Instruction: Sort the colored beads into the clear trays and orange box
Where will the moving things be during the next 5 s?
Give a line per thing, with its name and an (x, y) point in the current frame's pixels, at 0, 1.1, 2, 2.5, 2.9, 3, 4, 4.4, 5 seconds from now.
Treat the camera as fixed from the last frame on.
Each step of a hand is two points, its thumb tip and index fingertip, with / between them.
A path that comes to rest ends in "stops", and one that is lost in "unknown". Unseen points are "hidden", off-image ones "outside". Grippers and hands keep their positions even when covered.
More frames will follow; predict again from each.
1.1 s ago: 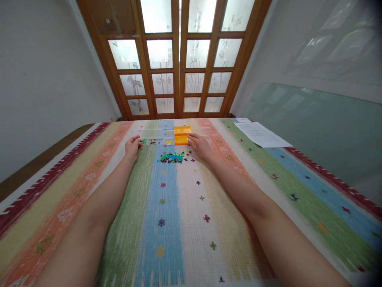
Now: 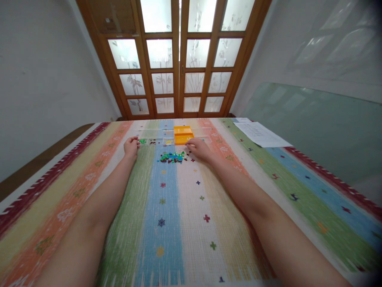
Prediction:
left hand: (137, 142)/(138, 138) (142, 141)/(143, 138) (157, 148)/(160, 146) (159, 149)/(161, 149) (159, 150)/(161, 149) (159, 152)/(162, 151) (162, 156)/(163, 156) stops
right hand: (187, 145)/(185, 146) (181, 152)/(178, 154) (181, 150)/(177, 150) (179, 151)/(176, 151) (184, 145)/(181, 141) (186, 144)/(183, 139) (181, 149)/(178, 145) stops

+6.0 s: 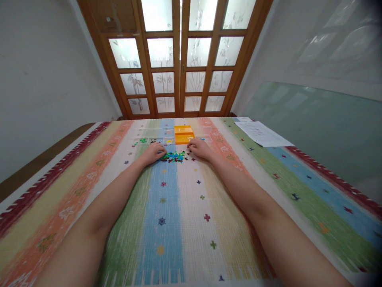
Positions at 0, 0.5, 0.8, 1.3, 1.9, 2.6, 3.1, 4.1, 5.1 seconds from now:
small green bead: hidden (165, 153) (166, 153) (162, 145) (140, 138) hidden hidden hidden hidden
small blue bead: hidden hidden hidden hidden hidden hidden hidden (188, 151) (206, 133)
left hand: (166, 153)/(167, 156) (165, 154)/(166, 155) (165, 154)/(165, 155) (162, 146)/(161, 147) (141, 139)/(139, 137) (138, 140)/(137, 137) (137, 141)/(137, 136) (139, 140)/(138, 135) (141, 140)/(140, 136)
right hand: (191, 147)/(188, 149) (194, 150)/(192, 151) (194, 150)/(192, 151) (193, 149)/(191, 150) (193, 149)/(190, 150) (192, 149)/(190, 149) (193, 149)/(190, 149) (191, 152)/(189, 152) (208, 134)/(207, 134)

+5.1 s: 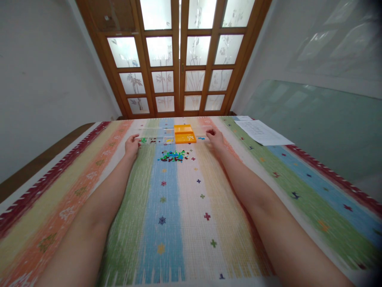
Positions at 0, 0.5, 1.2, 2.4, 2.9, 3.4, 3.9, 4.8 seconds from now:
small brown bead: hidden hidden hidden (163, 152) (162, 151) (152, 137) hidden hidden
left hand: (140, 140)/(140, 136) (141, 140)/(140, 136) (144, 142)/(145, 138) (162, 154)/(165, 155) (162, 151)/(164, 153) (152, 142)/(154, 137) (160, 151)/(163, 151) (162, 155)/(163, 155)
right hand: (207, 134)/(207, 133) (210, 134)/(207, 133) (175, 139)/(170, 139) (173, 142)/(173, 144) (176, 140)/(177, 143) (174, 142)/(174, 144) (173, 143)/(173, 145) (169, 154)/(167, 153)

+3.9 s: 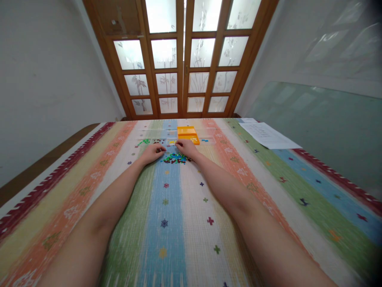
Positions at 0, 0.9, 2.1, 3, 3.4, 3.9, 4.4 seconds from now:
small green bead: hidden hidden (169, 153) (144, 139) hidden hidden hidden
left hand: (163, 153)/(166, 152) (165, 156)/(166, 156) (168, 155)/(171, 156) (141, 142)/(144, 139) (141, 144)/(144, 139) (147, 143)/(150, 141) (156, 147)/(159, 147)
right hand: (176, 145)/(176, 147) (171, 155)/(170, 155) (175, 149)/(175, 150) (175, 149)/(175, 151) (171, 151)/(171, 153) (161, 162)/(162, 162) (188, 137)/(187, 137)

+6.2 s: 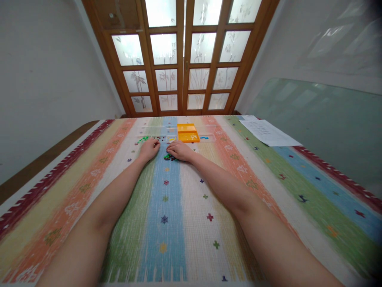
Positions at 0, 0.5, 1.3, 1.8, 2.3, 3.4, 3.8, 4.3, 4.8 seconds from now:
small blue bead: (167, 151) (186, 133) (205, 131) hidden hidden hidden hidden hidden hidden
small green bead: hidden hidden (170, 151) (164, 144) (144, 137) hidden hidden hidden hidden
left hand: (159, 145)/(160, 147) (169, 152)/(173, 151) (169, 153)/(171, 153) (163, 146)/(164, 146) (144, 138)/(143, 138) (165, 152)/(166, 151) (168, 155)/(168, 155) (166, 157)/(165, 157) (164, 155)/(166, 155)
right hand: (168, 152)/(167, 155) (187, 133)/(185, 136) (210, 129)/(206, 131) (209, 130)/(204, 133) (205, 131)/(201, 134) (184, 138)/(185, 142) stops

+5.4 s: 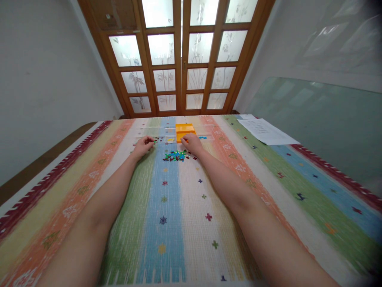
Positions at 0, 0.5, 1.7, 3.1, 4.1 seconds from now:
small green bead: (155, 142) (143, 137) hidden hidden hidden
left hand: (155, 144)/(154, 142) (143, 139)/(143, 136) (158, 146)/(160, 144) (167, 148)/(170, 145) (162, 157)/(163, 158)
right hand: (182, 139)/(183, 144) (174, 144)/(175, 146) (172, 145)/(171, 145) (173, 144)/(173, 143) (175, 142)/(174, 142)

